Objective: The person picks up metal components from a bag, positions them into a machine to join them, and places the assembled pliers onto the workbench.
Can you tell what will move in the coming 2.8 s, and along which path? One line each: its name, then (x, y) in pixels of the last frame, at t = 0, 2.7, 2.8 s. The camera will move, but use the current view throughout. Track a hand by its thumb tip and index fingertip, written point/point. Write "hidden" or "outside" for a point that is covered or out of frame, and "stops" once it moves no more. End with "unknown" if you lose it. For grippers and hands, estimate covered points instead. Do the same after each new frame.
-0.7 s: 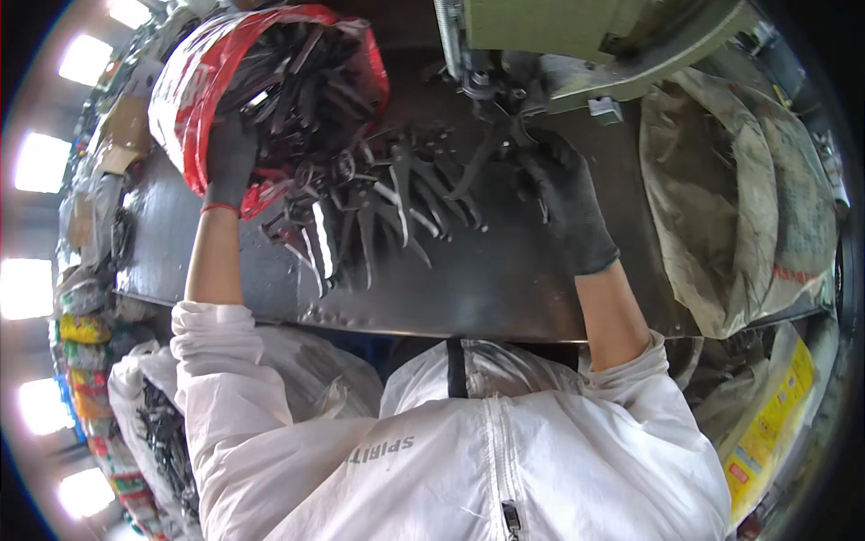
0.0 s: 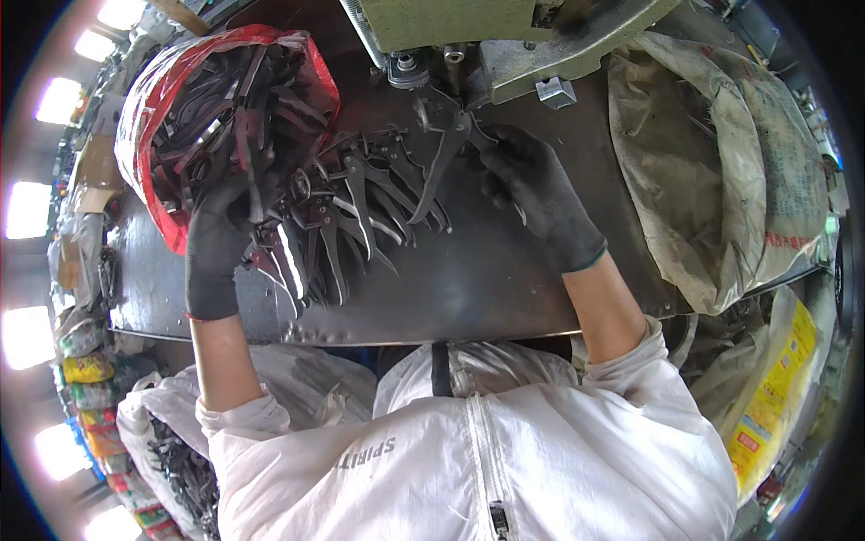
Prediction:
beige woven sack: (710, 169) (693, 137) (689, 130)
left hand: (234, 177)/(241, 146) (567, 197)/(564, 185) (572, 195)/(573, 179)
right hand: (492, 152)/(486, 134) (784, 113)/(790, 118) (761, 103)/(767, 108)

